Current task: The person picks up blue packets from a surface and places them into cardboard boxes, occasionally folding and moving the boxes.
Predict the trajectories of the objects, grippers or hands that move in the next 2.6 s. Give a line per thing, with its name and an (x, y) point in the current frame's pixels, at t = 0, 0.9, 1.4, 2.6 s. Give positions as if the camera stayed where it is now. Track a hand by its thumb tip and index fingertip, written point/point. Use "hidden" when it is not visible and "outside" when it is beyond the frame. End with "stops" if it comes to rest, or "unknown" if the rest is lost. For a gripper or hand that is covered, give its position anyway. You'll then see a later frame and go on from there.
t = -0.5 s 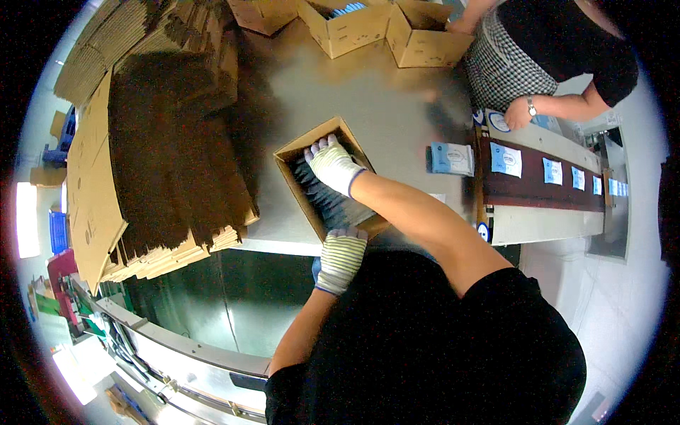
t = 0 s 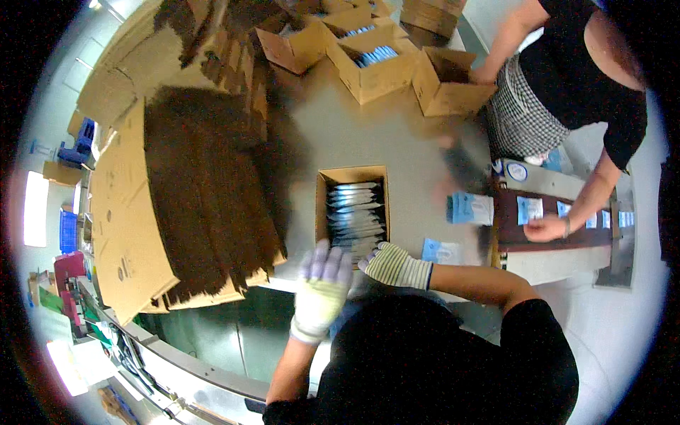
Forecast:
open cardboard box filled with blue packets: (353, 212) (355, 78) stops
empty foldable cardboard box: hidden (190, 181) (378, 248) (390, 259)
blue and white packet: (441, 253) (441, 254) (469, 252) (469, 252)
left hand: (345, 279)/(346, 260) (206, 378)/(176, 362) (280, 310)/(276, 293) (391, 288)/(377, 279)
right hand: (369, 266)/(369, 262) (433, 287)/(428, 268) (460, 200)/(469, 178) (406, 240)/(407, 218)

